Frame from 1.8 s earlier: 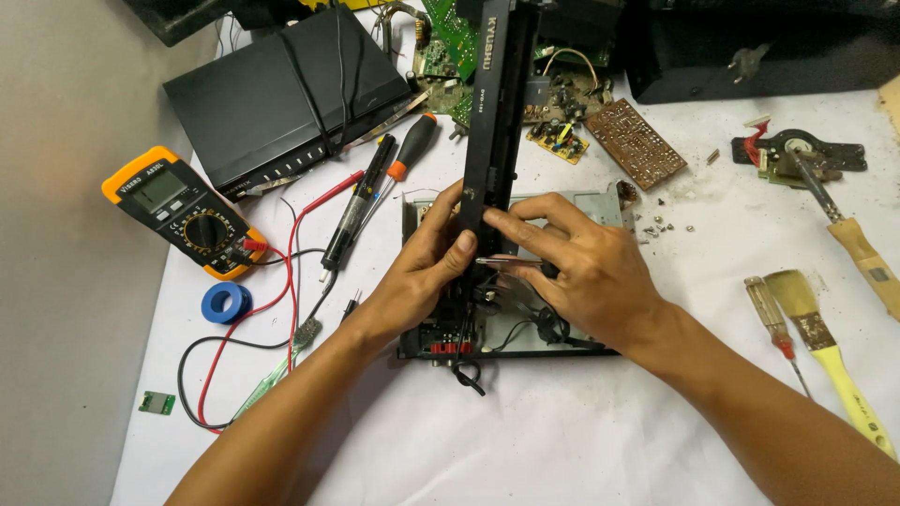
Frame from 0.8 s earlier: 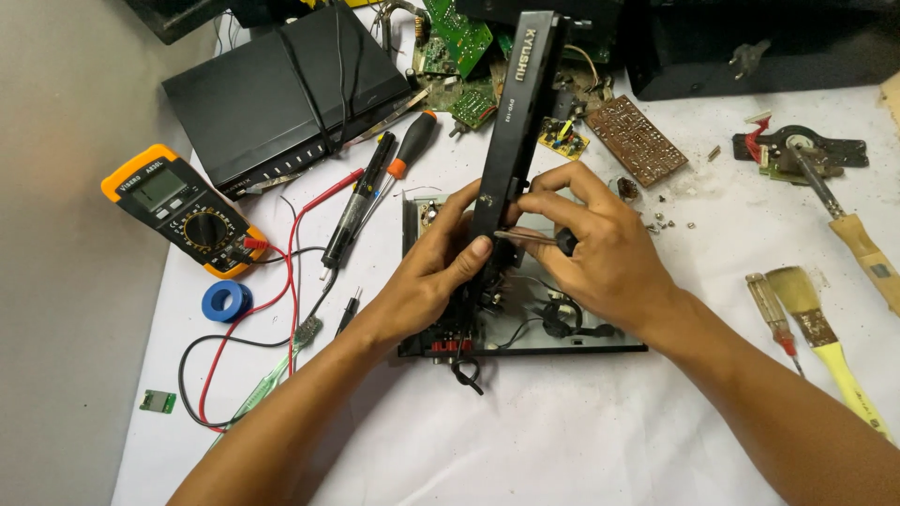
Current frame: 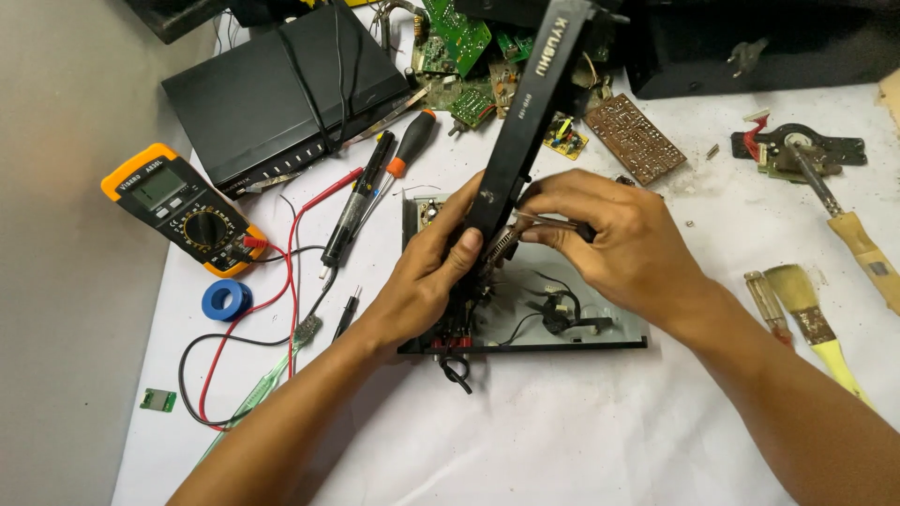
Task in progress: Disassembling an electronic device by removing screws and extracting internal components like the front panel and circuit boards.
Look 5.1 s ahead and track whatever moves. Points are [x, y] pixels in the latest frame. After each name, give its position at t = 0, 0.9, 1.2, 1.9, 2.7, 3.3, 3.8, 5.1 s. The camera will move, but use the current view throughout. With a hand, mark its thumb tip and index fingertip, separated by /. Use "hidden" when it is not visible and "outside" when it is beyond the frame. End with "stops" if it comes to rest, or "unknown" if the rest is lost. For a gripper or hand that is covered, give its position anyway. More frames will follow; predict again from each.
black plastic front panel: [529, 119] [465, 110] [477, 113] [445, 115] [364, 106] [288, 69] [281, 45] [289, 86]
black-handled screwdriver: [568, 225] [501, 282] [504, 288] [552, 264] [739, 271] [714, 270] [703, 269] [650, 267]
small circuit board with black wire harness: [503, 249] [477, 244] [482, 248] [502, 220] [688, 264] [663, 276] [666, 284] [666, 284]
left hand: [476, 233]/[488, 172] [456, 213]/[451, 157] [462, 212]/[458, 150] [422, 191]/[421, 141] [359, 164]/[370, 130] [316, 135]/[289, 108] [281, 98]/[260, 69] [414, 281]/[396, 275]
right hand: [521, 236]/[519, 220] [493, 265]/[482, 255] [492, 278]/[492, 264] [522, 264]/[519, 241] [703, 290]/[700, 269] [676, 295]/[687, 272] [663, 286]/[662, 257] [612, 281]/[646, 282]

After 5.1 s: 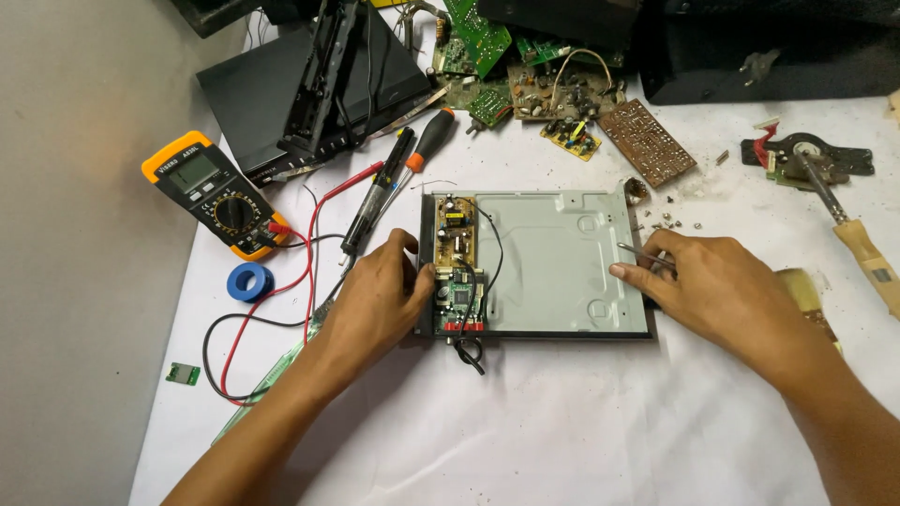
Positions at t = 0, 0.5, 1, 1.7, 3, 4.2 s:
black-handled screwdriver: [658, 260] [673, 235] [621, 138] [553, 319] [583, 282] [506, 229]
grey metal chassis with circuit boards: [532, 264] [527, 228] [479, 199] [472, 195] [459, 181] [448, 170]
left hand: [430, 265]/[414, 259] [424, 261]/[416, 222] [436, 276]/[414, 232] [412, 258]/[407, 228] [425, 257]/[413, 223] [451, 275]/[452, 253]
right hand: [621, 272]/[654, 275] [663, 228]/[655, 218] [604, 148]/[603, 112] [549, 320]/[527, 296] [560, 280]/[544, 264] [486, 235]/[480, 225]

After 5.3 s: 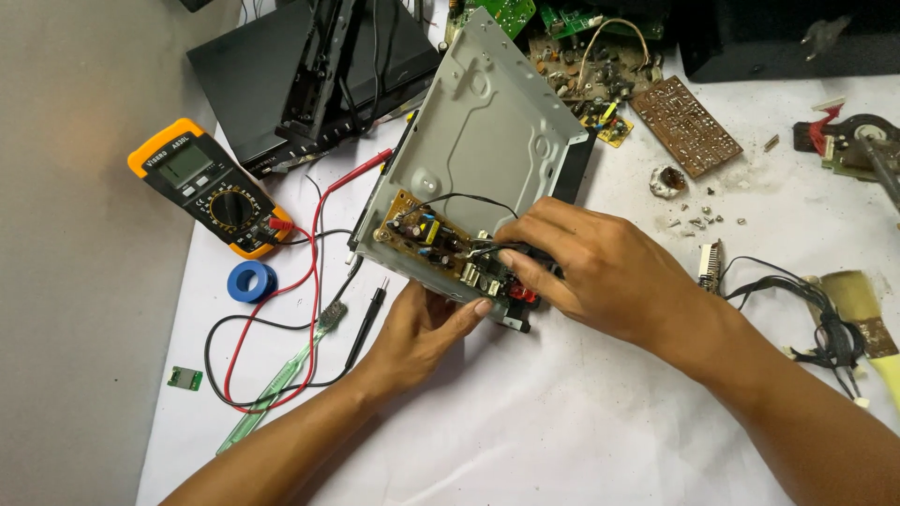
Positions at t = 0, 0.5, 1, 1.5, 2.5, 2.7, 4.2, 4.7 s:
black-handled screwdriver: [520, 252] [500, 250] [507, 243] [501, 247] [508, 246] [494, 249] hidden hidden
grey metal chassis with circuit boards: [472, 171] [473, 173] [471, 170] [470, 173] [470, 173] [471, 174] [505, 209] [506, 208]
left hand: [484, 303]/[488, 277] [484, 302]/[489, 280] [485, 303]/[488, 275] [486, 304]/[493, 289] [486, 307]/[491, 286] [486, 304]/[491, 291] [466, 319]/[454, 330] [191, 458]/[176, 466]
right hand: [510, 253]/[501, 236] [488, 263]/[510, 253] [484, 258]/[515, 220] [493, 252]/[533, 236] [501, 264]/[504, 231] [514, 251]/[506, 238] [512, 249]/[539, 246] [519, 254]/[525, 261]

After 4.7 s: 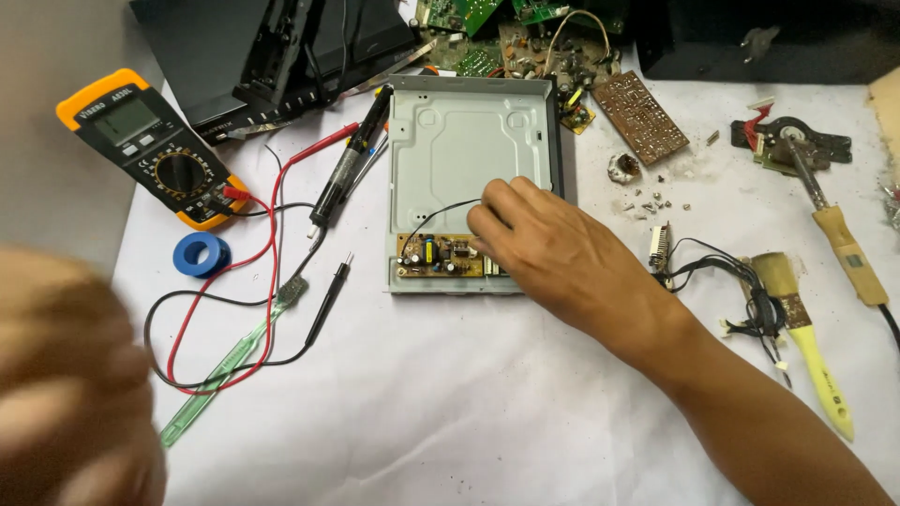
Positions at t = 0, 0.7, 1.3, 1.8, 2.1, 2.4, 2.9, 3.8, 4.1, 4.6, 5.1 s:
left hand: [138, 425]/[117, 439] [161, 419]/[157, 425] [224, 335]/[228, 330] unknown
right hand: [488, 230]/[494, 236] [484, 225]/[500, 224] [483, 226]/[495, 220] [487, 231]/[500, 220] [483, 243]/[512, 228] [482, 252]/[484, 226] [460, 246]/[488, 208] [464, 229]/[508, 198] [466, 242]/[504, 199] [478, 236]/[484, 227] [498, 240]/[495, 223]

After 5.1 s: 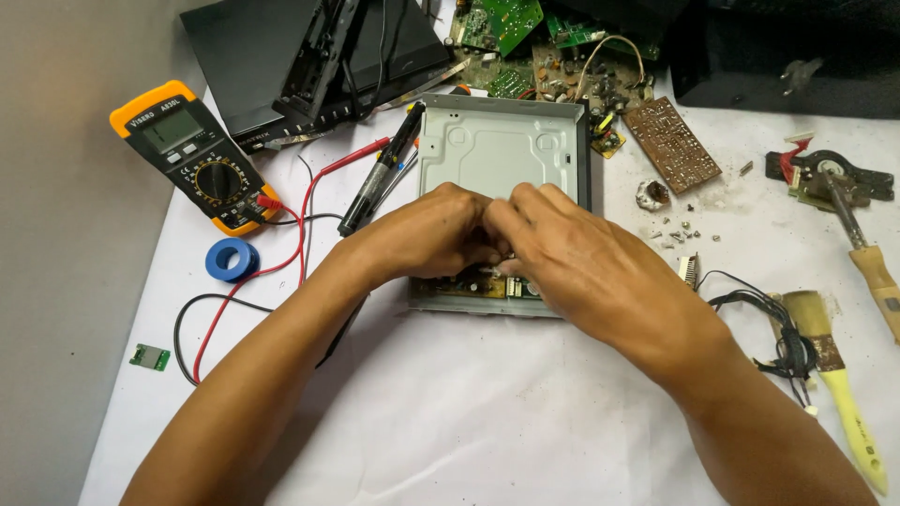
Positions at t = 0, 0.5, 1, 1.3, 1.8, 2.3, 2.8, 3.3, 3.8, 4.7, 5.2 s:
black-handled screwdriver: hidden hidden hidden hidden [513, 237] [524, 235] [537, 234] [569, 221] [574, 220] [627, 218] [510, 387]
left hand: [479, 249]/[481, 256] [483, 252]/[492, 259] [490, 255]/[493, 260] [479, 251]/[489, 258] [476, 251]/[487, 258] [483, 250]/[473, 258] [492, 258]/[502, 262] stops
right hand: [520, 260]/[518, 243] [494, 263]/[527, 239] [492, 268]/[522, 239] [523, 253]/[518, 236] [487, 262]/[529, 232] [493, 275]/[515, 235] [540, 254]/[545, 234] [578, 240]/[569, 218] [575, 241]/[576, 216] [596, 250]/[607, 216] [485, 395]/[496, 378]

